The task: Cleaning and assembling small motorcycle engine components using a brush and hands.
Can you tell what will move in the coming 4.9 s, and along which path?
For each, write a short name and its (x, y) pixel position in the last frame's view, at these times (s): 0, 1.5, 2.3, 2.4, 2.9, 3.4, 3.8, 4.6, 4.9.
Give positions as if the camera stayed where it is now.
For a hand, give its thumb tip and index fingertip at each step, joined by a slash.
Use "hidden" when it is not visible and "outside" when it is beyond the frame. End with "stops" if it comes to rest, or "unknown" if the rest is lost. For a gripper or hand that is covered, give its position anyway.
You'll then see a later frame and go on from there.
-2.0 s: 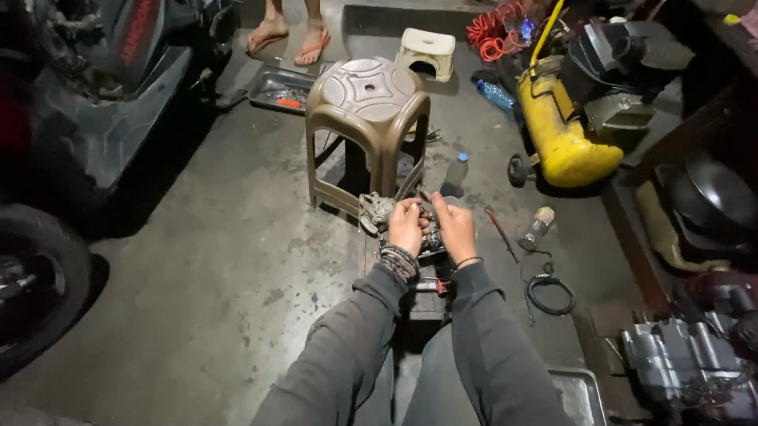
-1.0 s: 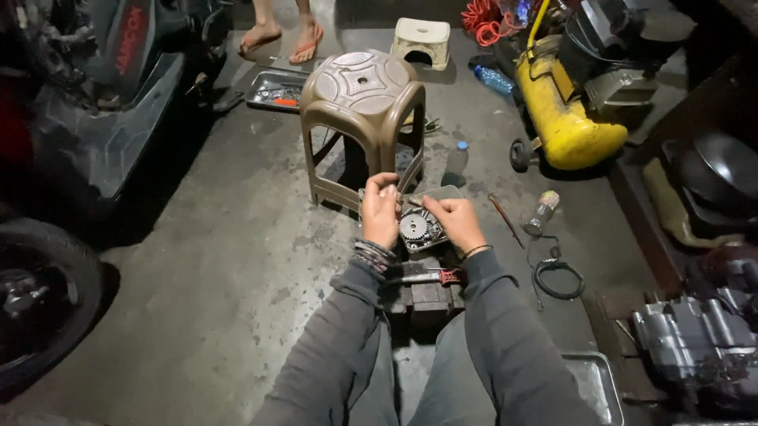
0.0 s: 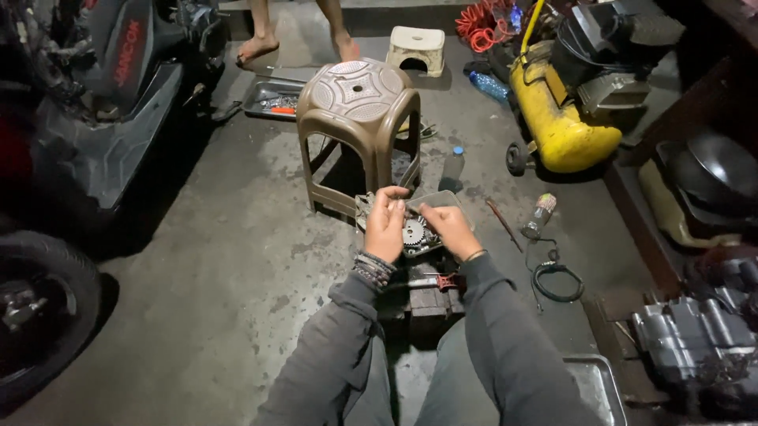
small brownish cleaning brush: (415, 208) (415, 218) (427, 210) (442, 203) (432, 209) (444, 204) (431, 211) (444, 205) (438, 210)
small round metal engine part: (399, 205) (405, 213) (407, 192) (401, 186) (420, 204) (406, 199) (402, 203) (417, 216) (412, 210)
left hand: (397, 203)/(403, 191) (408, 212)/(413, 199) (408, 190)/(412, 173) (403, 184)/(408, 166) (418, 201)/(429, 188) (410, 198)/(416, 181) (405, 202)/(410, 185) (415, 217)/(420, 207) (411, 212)/(414, 202)
right hand: (419, 206)/(439, 227) (421, 215)/(436, 236) (434, 208)/(452, 228) (451, 202)/(462, 226) (439, 205)/(449, 229) (452, 202)/(461, 231) (441, 205)/(457, 235) (451, 201)/(464, 227) (447, 205)/(458, 231)

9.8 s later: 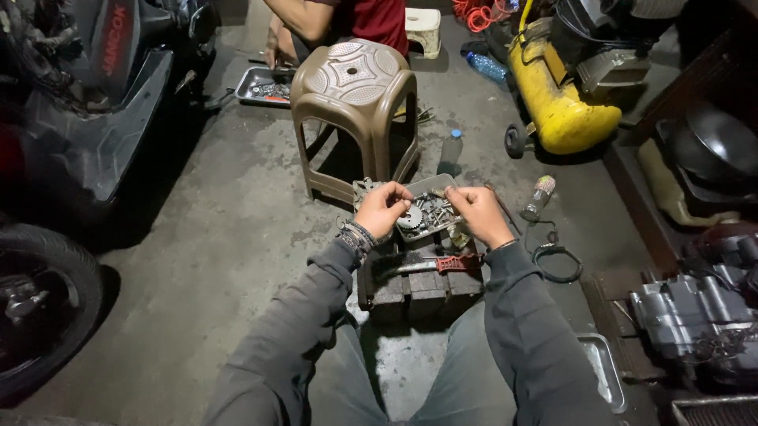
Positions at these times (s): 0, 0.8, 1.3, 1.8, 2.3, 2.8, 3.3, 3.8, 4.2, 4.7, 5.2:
small brownish cleaning brush: (439, 193) (431, 191) (445, 180) (459, 186) (427, 184) (431, 186) (437, 191) (455, 177) (431, 216) (453, 190) (449, 205)
small round metal engine part: (410, 201) (417, 196) (430, 192) (437, 188) (415, 182) (417, 190) (407, 179) (410, 182) (409, 180) (422, 192) (421, 198)
left hand: (408, 202)/(411, 196) (419, 197)/(416, 173) (431, 195)/(428, 174) (437, 191)/(434, 173) (415, 184)/(409, 168) (416, 191)/(413, 175) (406, 182)/(401, 165) (410, 184)/(406, 168) (410, 182)/(406, 164) (421, 194)/(417, 173) (423, 203)/(416, 182)
right hand: (448, 191)/(461, 214) (439, 193)/(449, 214) (454, 178)/(463, 206) (468, 187)/(478, 213) (435, 184)/(455, 208) (441, 183)/(443, 208) (446, 189)/(454, 212) (468, 175)/(475, 209) (435, 218)/(442, 222) (459, 193)/(462, 212) (456, 208)/(465, 227)

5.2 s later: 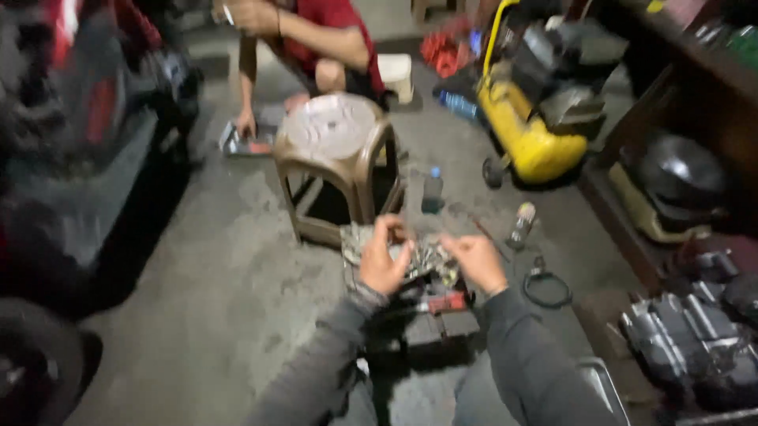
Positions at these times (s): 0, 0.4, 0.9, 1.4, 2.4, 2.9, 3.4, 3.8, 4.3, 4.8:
small brownish cleaning brush: (436, 239) (430, 240) (436, 221) (415, 235) (429, 225) (414, 229) (435, 222) (419, 242) (435, 225) (425, 244)
small round metal engine part: (409, 239) (410, 242) (401, 228) (402, 232) (396, 225) (405, 229) (410, 230) (408, 242) (402, 241) (412, 252)
left hand: (411, 244)/(402, 224) (411, 244)/(404, 223) (401, 231)/(395, 212) (402, 233)/(391, 214) (396, 228)/(388, 209) (405, 231)/(396, 212) (408, 233)/(402, 214) (409, 245)/(411, 222) (400, 244)/(398, 223) (411, 254)/(414, 233)
right hand: (443, 242)/(454, 259) (440, 240)/(448, 260) (444, 221)/(459, 244) (424, 236)/(445, 260) (435, 225)/(451, 249) (425, 226)/(429, 249) (444, 222)/(463, 247) (427, 237)/(446, 254) (441, 226)/(462, 248) (426, 237)/(445, 254)

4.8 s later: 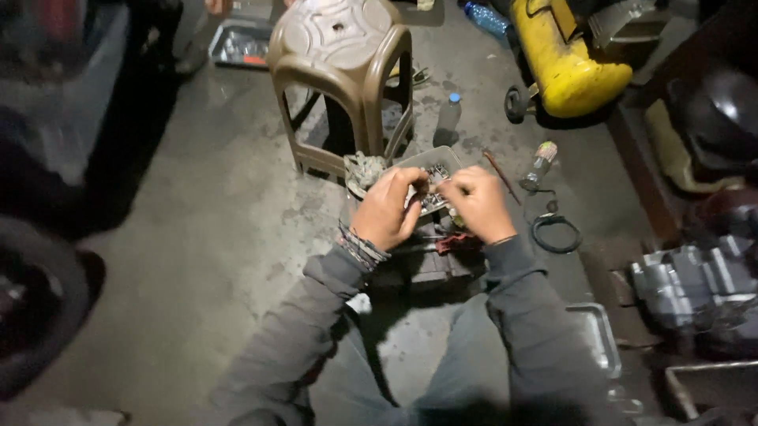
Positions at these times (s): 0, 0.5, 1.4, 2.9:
small brownish cleaning brush: (436, 188) (459, 162) (442, 153) (445, 176)
small round metal engine part: (420, 196) (418, 179) (369, 171) (427, 174)
left hand: (420, 199)/(426, 175) (415, 180)/(406, 161) (366, 173)/(354, 159) (424, 174)/(427, 174)
right hand: (438, 181)/(456, 201) (473, 161)/(477, 187) (454, 152)/(464, 184) (451, 179)/(467, 196)

